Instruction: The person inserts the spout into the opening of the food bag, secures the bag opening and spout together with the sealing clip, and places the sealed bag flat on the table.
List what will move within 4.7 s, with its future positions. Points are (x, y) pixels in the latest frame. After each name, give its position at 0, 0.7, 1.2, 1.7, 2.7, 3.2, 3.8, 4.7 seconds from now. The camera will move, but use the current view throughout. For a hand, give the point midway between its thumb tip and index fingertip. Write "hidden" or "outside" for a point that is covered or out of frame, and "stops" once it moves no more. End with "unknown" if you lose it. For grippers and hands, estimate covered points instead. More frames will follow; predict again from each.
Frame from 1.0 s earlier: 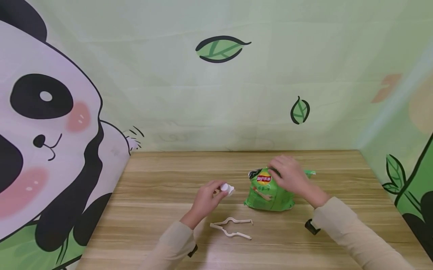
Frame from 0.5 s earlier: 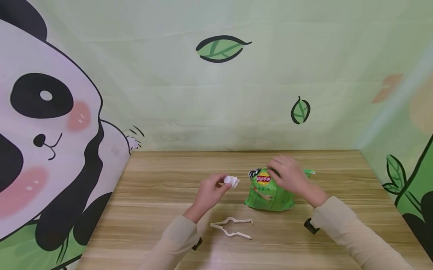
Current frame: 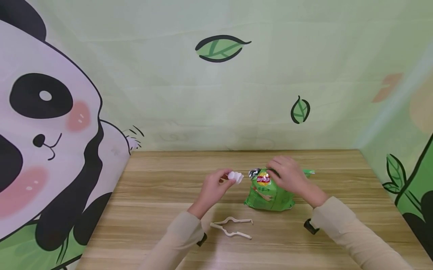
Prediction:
white plastic spout: (235, 177) (244, 171) (247, 171) (249, 170) (251, 173) stops
left hand: (230, 172) (237, 166) (240, 166) (242, 167) (245, 169) (247, 168) stops

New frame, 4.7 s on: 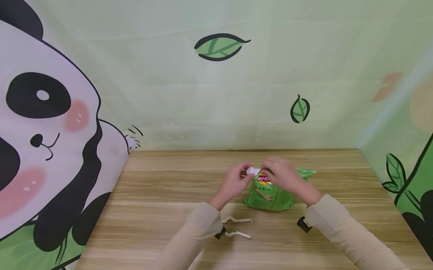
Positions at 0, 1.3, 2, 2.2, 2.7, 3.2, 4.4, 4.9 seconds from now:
left hand: (249, 168) (248, 168) (248, 169) (245, 169) (238, 175) (233, 183) (228, 204) (227, 209)

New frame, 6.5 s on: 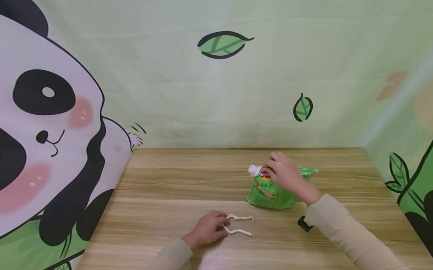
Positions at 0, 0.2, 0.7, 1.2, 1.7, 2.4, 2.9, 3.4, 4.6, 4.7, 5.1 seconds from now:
cream sealing clip: (232, 224) (232, 224) (232, 223) (231, 221) (228, 213) (226, 203) (226, 193) (230, 190) (237, 185) (237, 185) (240, 183)
left hand: (226, 220) (225, 220) (223, 220) (223, 217) (220, 211) (219, 203) (220, 196) (222, 191) (229, 187) (229, 187) (232, 185)

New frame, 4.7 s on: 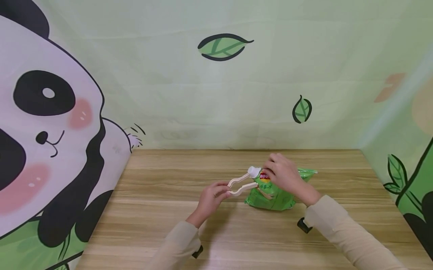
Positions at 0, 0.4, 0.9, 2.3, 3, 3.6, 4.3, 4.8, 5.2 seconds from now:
cream sealing clip: (236, 187) (240, 184) (243, 183) (253, 180) (257, 181) (257, 182) (255, 182) (255, 183) (257, 186)
left hand: (228, 188) (231, 187) (234, 185) (243, 182) (247, 180) (247, 181) (244, 183) (245, 184) (248, 186)

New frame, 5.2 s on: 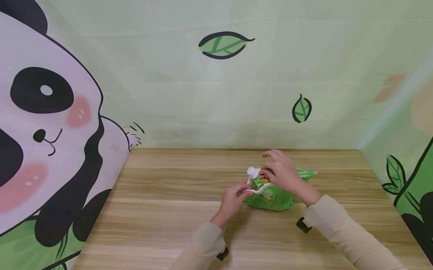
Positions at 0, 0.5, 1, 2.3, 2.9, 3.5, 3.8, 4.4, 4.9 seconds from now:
left hand: (247, 186) (246, 184) (243, 182) (247, 181) (245, 180) (246, 177) stops

